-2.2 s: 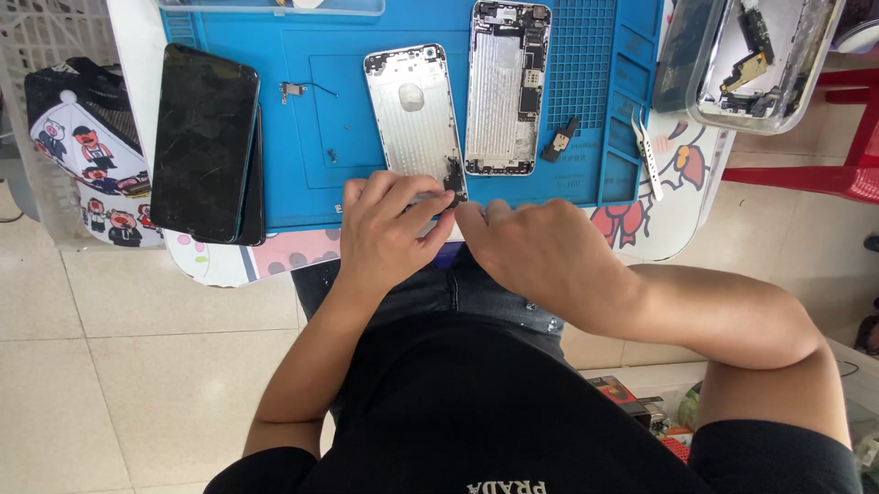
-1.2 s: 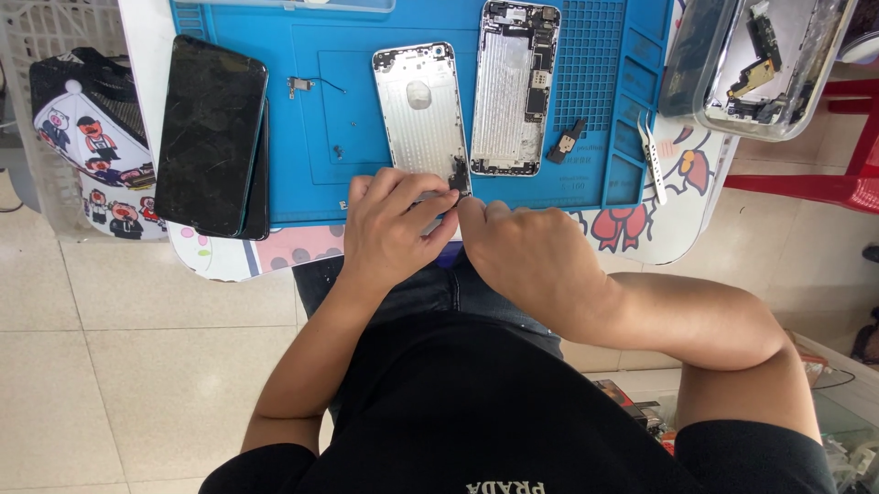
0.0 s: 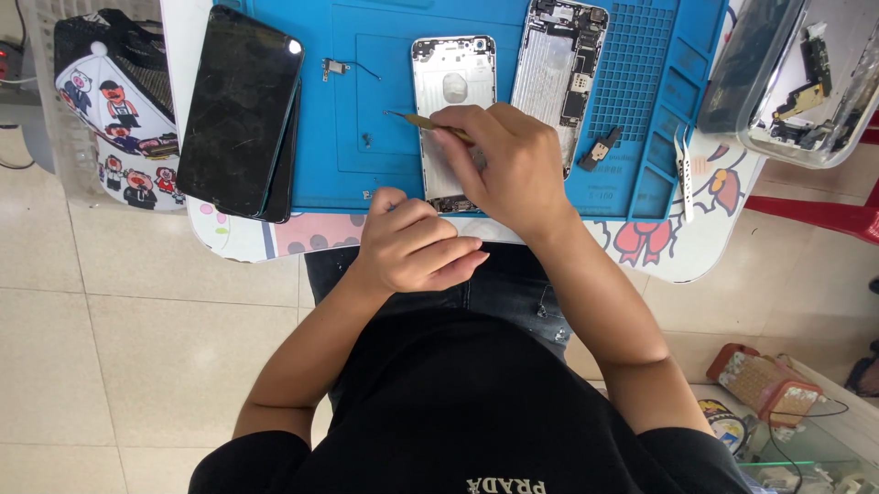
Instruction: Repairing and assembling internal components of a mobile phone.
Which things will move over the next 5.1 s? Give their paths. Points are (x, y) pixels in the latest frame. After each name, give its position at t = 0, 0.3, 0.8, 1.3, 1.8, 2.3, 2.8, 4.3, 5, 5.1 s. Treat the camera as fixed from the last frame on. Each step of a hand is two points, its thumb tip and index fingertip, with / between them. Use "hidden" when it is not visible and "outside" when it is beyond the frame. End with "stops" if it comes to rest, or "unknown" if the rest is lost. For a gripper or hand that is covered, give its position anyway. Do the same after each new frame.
gold precision screwdriver: (450, 130) (464, 120) (444, 117) (442, 120) (451, 115) (460, 115) (478, 111) (493, 119) (482, 122) (482, 122)
left hand: (485, 250)/(473, 244) (432, 226)/(424, 222) (380, 124)/(359, 93) (380, 118)/(368, 111) (356, 102)/(365, 100) (360, 66)/(341, 50) (389, 89)/(374, 74) (407, 120)/(390, 103) (414, 128)/(399, 108) (414, 128)/(399, 108)
right hand: (436, 131)/(440, 119) (457, 119)/(459, 110) (439, 114)/(439, 109) (431, 120)/(432, 107) (446, 113)/(444, 102) (457, 111)/(456, 103) (475, 110)/(474, 99) (494, 116)/(498, 108) (485, 123)/(488, 112) (485, 121)/(488, 110)

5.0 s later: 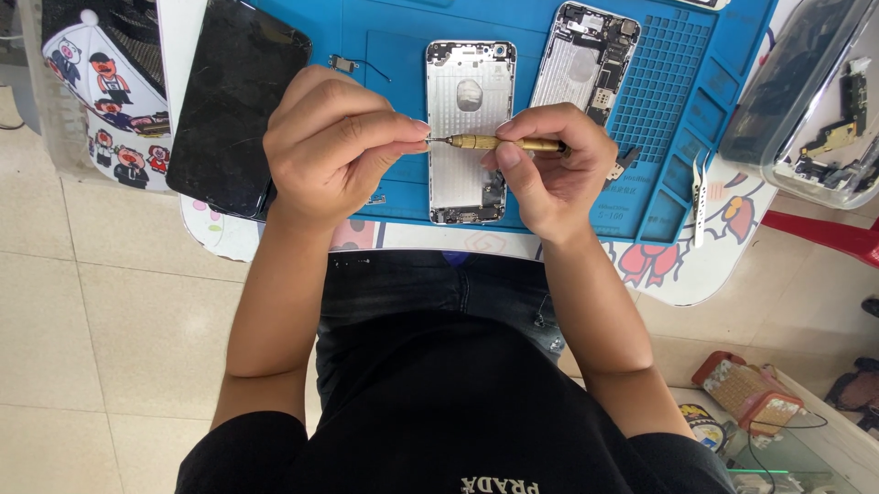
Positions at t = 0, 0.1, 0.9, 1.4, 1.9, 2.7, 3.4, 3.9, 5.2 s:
gold precision screwdriver: (503, 143) (503, 142) (506, 134) (532, 126) (529, 133) (522, 137) (519, 138) (522, 136) (552, 195)
left hand: (434, 149)/(421, 129) (434, 149)/(421, 129) (421, 114)/(407, 115) (432, 135)/(414, 121) (437, 136)/(419, 119) (440, 135)/(424, 118) (439, 135)/(422, 121) (443, 138)/(428, 124) (436, 233)/(433, 223)
right hand: (506, 144)/(510, 132) (506, 142)/(510, 131) (509, 137)/(512, 128) (558, 121)/(547, 116) (557, 126)/(546, 122) (542, 129)/(533, 127) (540, 131)/(530, 129) (547, 129)/(536, 127) (540, 198)/(545, 193)

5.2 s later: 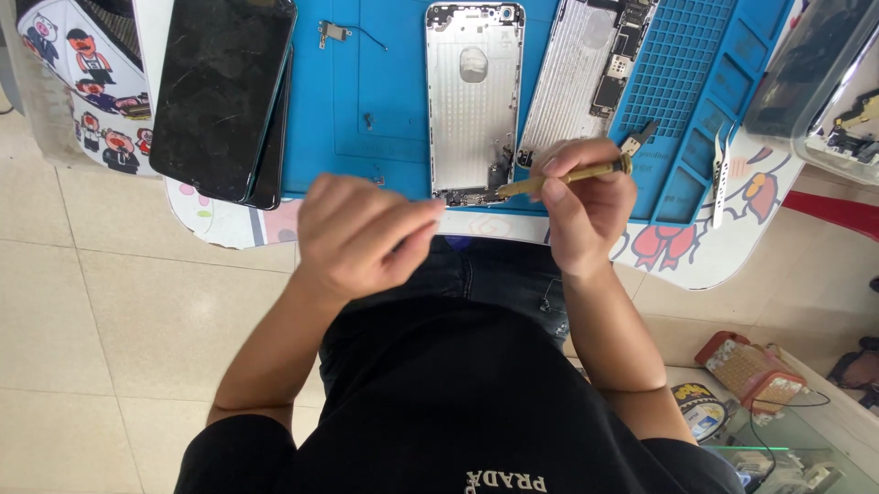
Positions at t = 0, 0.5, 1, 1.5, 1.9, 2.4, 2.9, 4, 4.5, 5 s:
gold precision screwdriver: (560, 178) (526, 217) (524, 212) (535, 216) (532, 224) (528, 221) (522, 223) stops
left hand: (435, 219)/(432, 208) (455, 234)/(458, 230) (455, 234)/(458, 229) (480, 258)/(464, 256) (488, 259)/(466, 254) (487, 259)/(464, 256) (488, 257)/(467, 254) (490, 256)/(465, 257) (490, 258)/(467, 255) (501, 257)/(494, 228)
right hand: (547, 181)/(554, 176) (503, 208)/(504, 202) (505, 207)/(503, 193) (496, 207)/(503, 197) (485, 206)/(494, 201) (483, 204)/(489, 200) (476, 204)/(484, 200) (480, 202)/(486, 198) (475, 204)/(483, 200) (466, 217)/(477, 200)

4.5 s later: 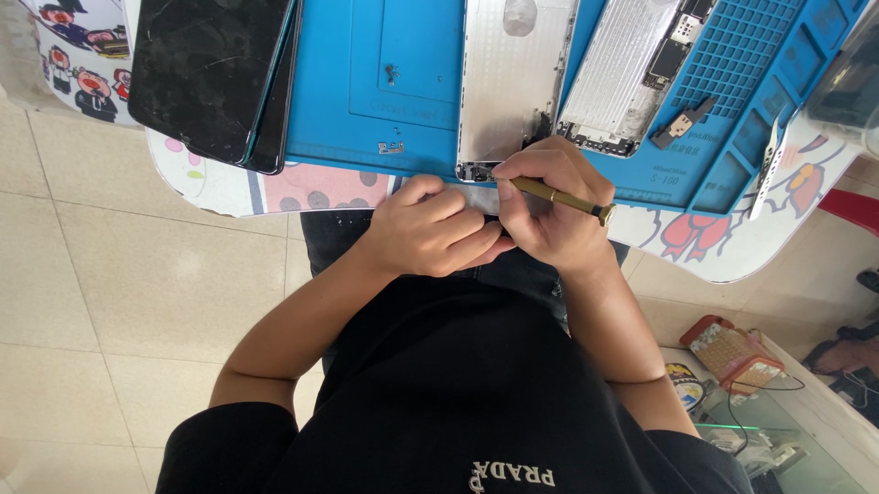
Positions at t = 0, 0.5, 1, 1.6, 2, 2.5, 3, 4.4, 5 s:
gold precision screwdriver: (552, 195) (554, 197) (564, 172) hidden hidden hidden hidden (520, 97) (594, 124)
left hand: (510, 235)/(484, 230) (531, 236)/(532, 203) (567, 183)/(555, 159) (505, 167)/(507, 148) (451, 198)/(440, 179) (452, 210)/(446, 193) (445, 246)/(457, 234) (486, 230)/(475, 228) (525, 105)/(509, 60)
right hand: (500, 172)/(510, 168) (489, 187)/(505, 168) (511, 170)/(524, 153) (462, 206)/(528, 144) (478, 221)/(485, 155) (483, 191)/(541, 190) (514, 192)/(520, 179) (519, 97)/(526, 88) (593, 122)/(605, 115)

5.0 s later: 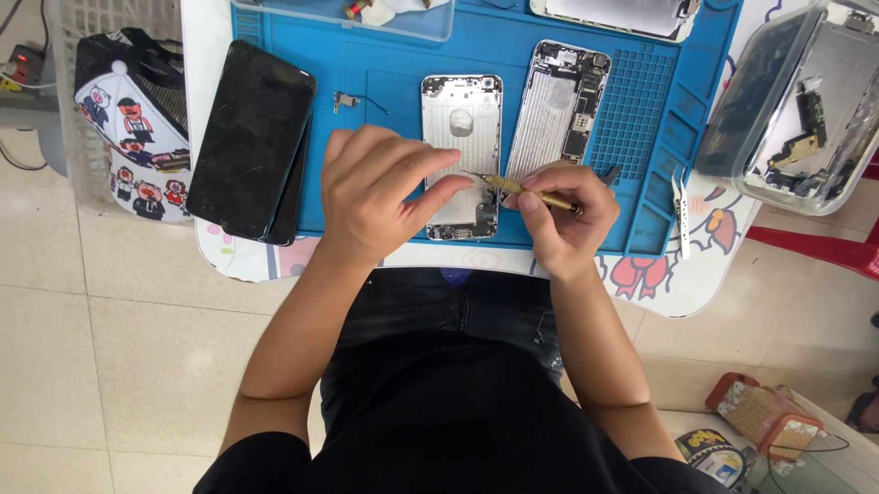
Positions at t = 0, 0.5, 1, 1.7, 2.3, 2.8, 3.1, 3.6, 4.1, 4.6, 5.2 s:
gold precision screwdriver: (527, 192) (524, 192) (531, 198) (530, 199) (531, 201) (530, 201) (532, 202) (534, 201) (535, 202) (539, 200) (523, 214)
left hand: (470, 184)/(450, 158) (465, 180)/(459, 160) (465, 200)/(458, 173) (463, 207)/(458, 184) (467, 214)/(459, 191) (469, 214)/(459, 192) (470, 214)/(460, 192) (470, 212)/(460, 190) (472, 211)/(465, 188) (478, 224)/(464, 178) (452, 284)/(449, 271)
right hand: (526, 191)/(534, 185) (522, 191)/(530, 186) (526, 200)/(531, 192) (537, 196)/(536, 192) (535, 197)/(534, 193) (533, 196)/(533, 193) (536, 198)/(537, 194) (537, 196)/(540, 194) (536, 193)/(538, 195) (542, 192)/(545, 192) (506, 212)/(512, 205)

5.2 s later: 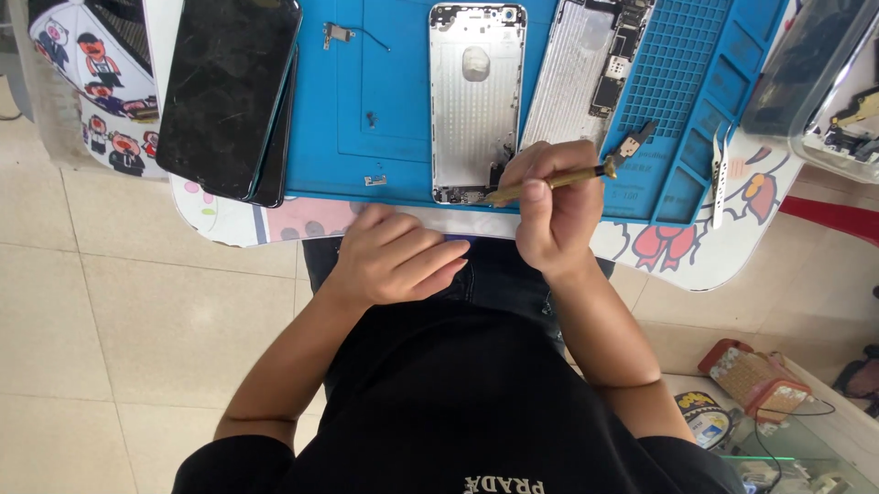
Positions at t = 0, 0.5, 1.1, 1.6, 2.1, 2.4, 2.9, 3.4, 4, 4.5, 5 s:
gold precision screwdriver: (549, 182) (519, 203) (512, 206) (507, 210) (481, 223) (478, 226) hidden hidden (458, 206) stops
left hand: (461, 257)/(459, 243) (481, 263)/(453, 256) (482, 263)/(454, 254) (480, 263)/(455, 256) (463, 281)/(450, 265) (471, 224)/(457, 206) (468, 216)/(456, 202) (390, 228)/(377, 202) (397, 212)/(391, 189) (402, 212)/(399, 189) (403, 203)/(395, 190)
right hand: (530, 179)/(536, 170) (476, 210)/(483, 188) (465, 212)/(481, 189) (457, 222)/(479, 190) (429, 225)/(470, 198) (442, 210)/(482, 204) (444, 249)/(448, 196) (469, 222)/(476, 214) (459, 218)/(485, 216) (453, 225)/(487, 218) (460, 218)/(482, 221)

